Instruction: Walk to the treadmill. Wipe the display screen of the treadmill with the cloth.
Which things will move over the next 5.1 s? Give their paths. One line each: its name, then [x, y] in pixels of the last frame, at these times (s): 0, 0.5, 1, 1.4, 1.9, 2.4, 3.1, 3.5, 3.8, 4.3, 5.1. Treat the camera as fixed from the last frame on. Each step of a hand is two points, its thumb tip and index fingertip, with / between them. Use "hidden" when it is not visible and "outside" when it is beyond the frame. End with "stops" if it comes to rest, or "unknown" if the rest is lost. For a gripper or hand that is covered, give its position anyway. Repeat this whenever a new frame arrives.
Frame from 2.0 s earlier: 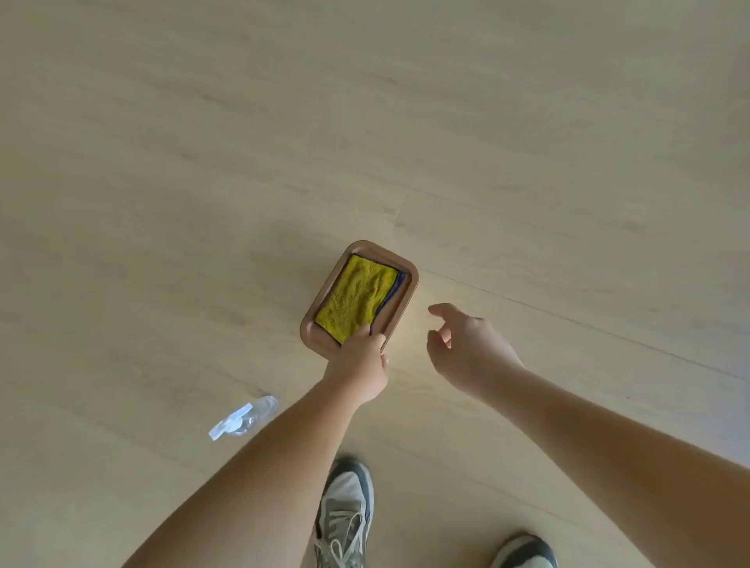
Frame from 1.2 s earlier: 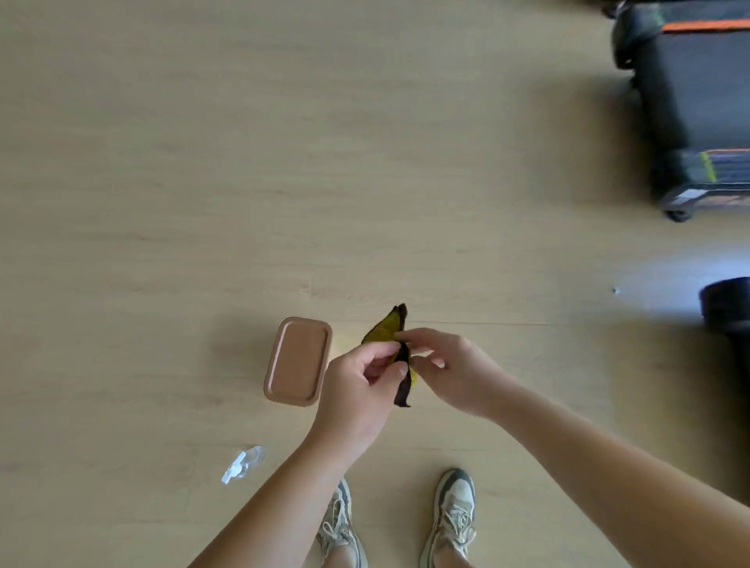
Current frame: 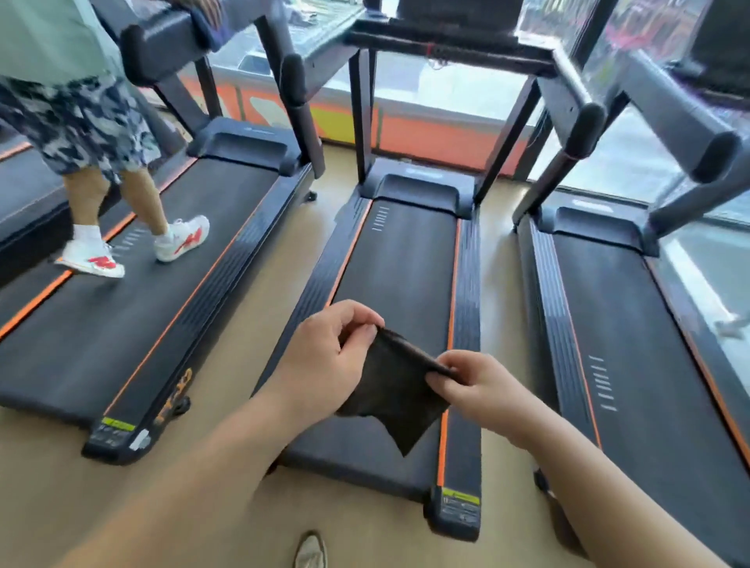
yellow and dark gray cloth: [395, 386] [423, 155] outside outside outside outside outside outside outside outside outside
left hand: [372, 328]/[385, 331] [417, 136]/[427, 131] outside outside outside outside outside outside outside outside outside
right hand: [427, 377]/[431, 389] [427, 135]/[432, 144] outside outside outside outside outside outside outside outside outside

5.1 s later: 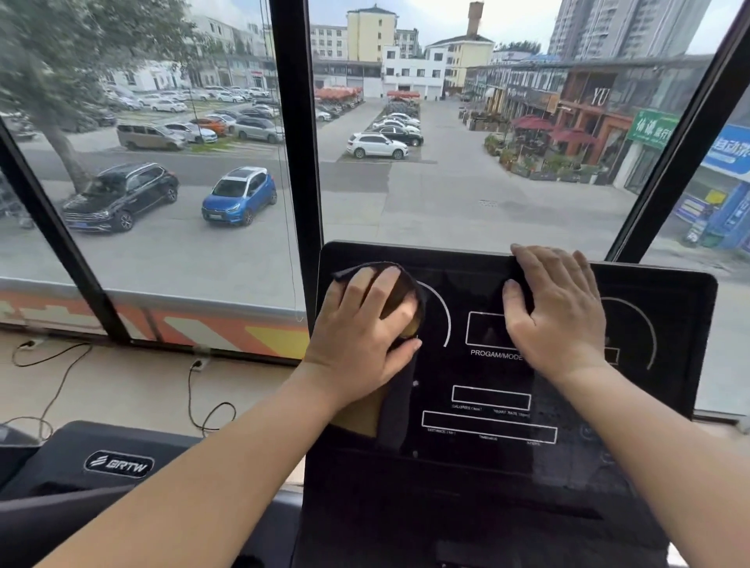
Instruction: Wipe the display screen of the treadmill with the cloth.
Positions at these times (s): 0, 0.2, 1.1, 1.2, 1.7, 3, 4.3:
yellow and dark gray cloth: [375, 351] [379, 345] [411, 339] [438, 371] [466, 406] [526, 402] [605, 432]
left hand: [410, 337]/[400, 300] [415, 331]/[402, 297] [445, 316]/[443, 265] [468, 355]/[477, 306] [517, 413]/[539, 369] [621, 420]/[636, 369] [678, 455]/[697, 406]
right hand: [511, 283]/[517, 248] [512, 285]/[520, 250] [587, 294]/[583, 252] [587, 291]/[586, 252] [597, 296]/[586, 254] [677, 308]/[672, 263] [745, 410]/[720, 378]

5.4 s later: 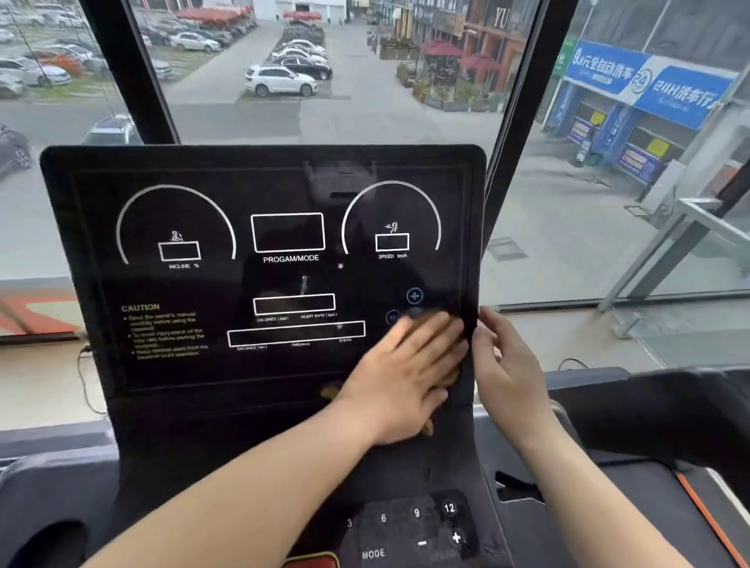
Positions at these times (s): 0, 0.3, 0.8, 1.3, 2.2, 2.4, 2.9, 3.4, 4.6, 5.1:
yellow and dark gray cloth: [404, 369] [373, 291] [351, 350] [403, 381] [399, 399] [436, 392] [450, 465] [478, 525] outside [469, 382]
left hand: [445, 384]/[460, 333] [399, 251]/[410, 193] [364, 369]/[377, 319] [435, 406]/[448, 361] [425, 388]/[436, 339] [460, 417]/[467, 367] [474, 478]/[481, 429] outside/[521, 514] outside/[488, 527] [480, 389]/[484, 338]
right hand: [478, 330]/[475, 304] [467, 305]/[468, 275] [430, 353]/[424, 324] [465, 399]/[456, 374] [475, 446]/[475, 404] [509, 463]/[504, 426] [530, 502]/[514, 472] [529, 541]/[521, 505] [526, 480]/[516, 531] [542, 441]/[508, 450]

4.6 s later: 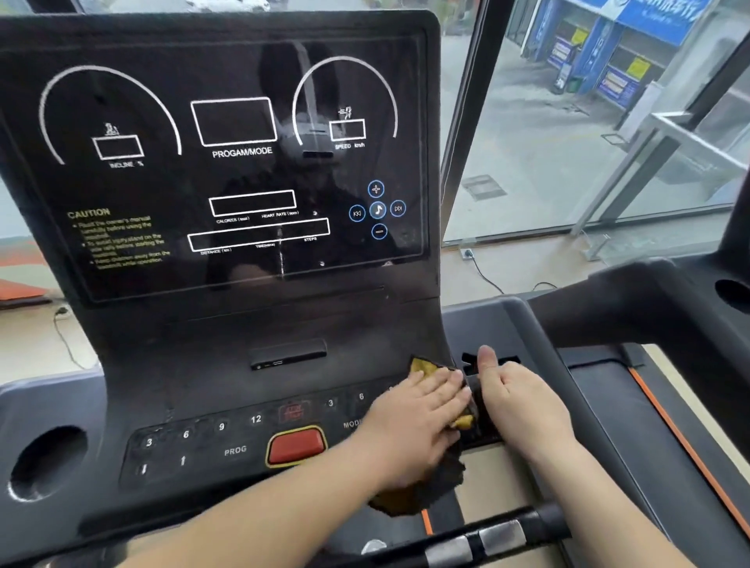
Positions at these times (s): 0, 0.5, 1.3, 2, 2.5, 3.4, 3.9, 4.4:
yellow and dark gray cloth: [428, 436] [433, 275] [446, 368] [423, 414] [409, 387] [261, 418] [135, 426] [140, 374]
left hand: [451, 433]/[456, 400] [444, 280]/[446, 231] [452, 376]/[458, 337] [438, 425]/[438, 378] [303, 400]/[327, 384] [112, 424]/[139, 413] [36, 438]/[69, 411] [38, 431]/[68, 397]
right hand: [484, 350]/[477, 395] [501, 318]/[471, 334] [491, 353]/[479, 351] [479, 360]/[475, 348] [377, 397]/[387, 357] [163, 470]/[248, 405] [82, 476]/[112, 422] [87, 419]/[111, 359]

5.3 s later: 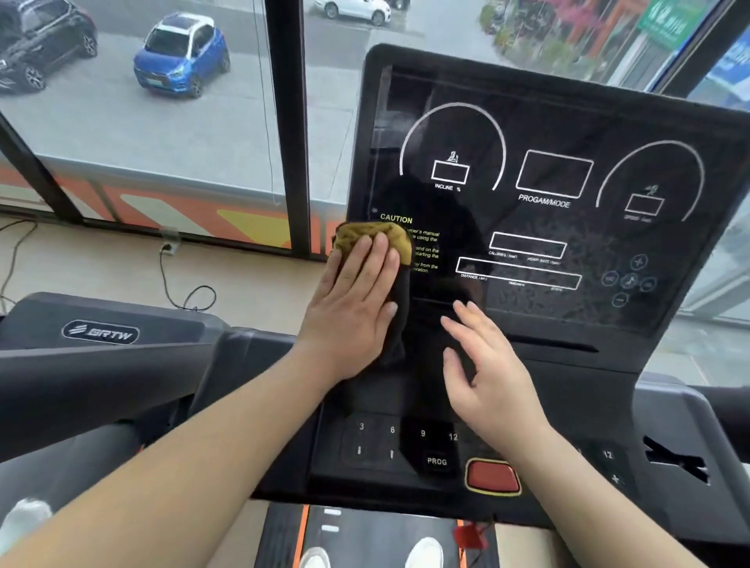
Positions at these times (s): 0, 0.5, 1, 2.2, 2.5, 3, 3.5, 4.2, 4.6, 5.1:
yellow and dark gray cloth: [375, 275] [424, 265] [554, 357] [570, 394] [462, 381] [365, 397] [370, 404] [375, 428] [396, 430] [565, 459]
left hand: [388, 304]/[385, 254] [435, 310]/[451, 275] [579, 372]/[606, 353] [425, 386]/[453, 382] [372, 379]/[398, 368] [415, 432]/[409, 380] [401, 437]/[412, 389] [400, 472]/[414, 416] [443, 464]/[440, 414] [624, 478]/[626, 443]
right hand: [450, 356]/[444, 321] [508, 383]/[496, 357] [626, 422]/[613, 389] [524, 402]/[542, 354] [414, 428]/[413, 368] [486, 426]/[461, 400] [451, 433]/[457, 401] [455, 474]/[468, 438] [539, 465]/[543, 442] [658, 478]/[657, 448]

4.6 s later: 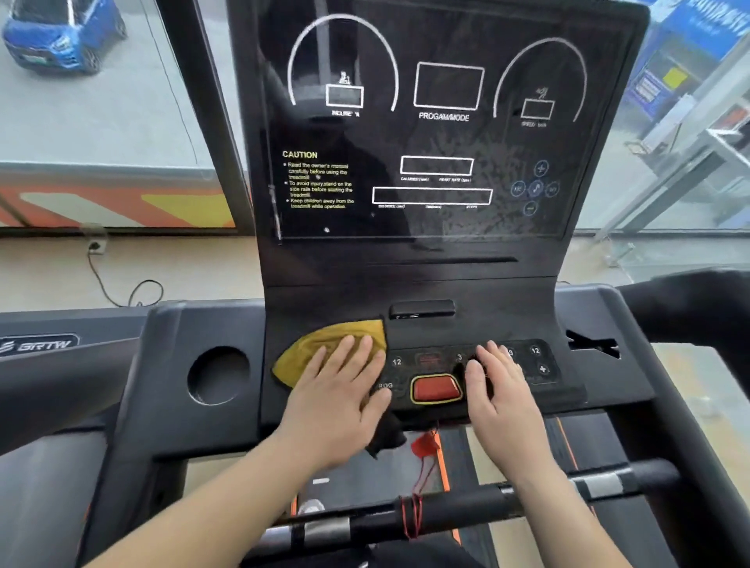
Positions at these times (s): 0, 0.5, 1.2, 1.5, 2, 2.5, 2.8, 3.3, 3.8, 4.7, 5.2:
yellow and dark gray cloth: [340, 365] [498, 362] [560, 380] [554, 372] [526, 326] [416, 361] [393, 367] [301, 326] [363, 289] [527, 247] [411, 246]
left hand: [385, 386]/[381, 345] [547, 366]/[550, 338] [595, 370]/[586, 341] [584, 369]/[583, 343] [452, 356]/[468, 350] [367, 363]/[382, 354] [431, 374]/[385, 326] [298, 312]/[297, 307] [384, 300]/[394, 269] [515, 267]/[533, 257] [386, 252]/[401, 229]
right hand: [472, 369]/[477, 350] [575, 361]/[575, 338] [606, 362]/[594, 335] [593, 380]/[586, 343] [492, 326]/[526, 283] [390, 370]/[377, 334] [441, 337]/[418, 327] [442, 323]/[424, 314] [476, 318]/[458, 307] [576, 263]/[566, 243] [427, 285]/[414, 240]

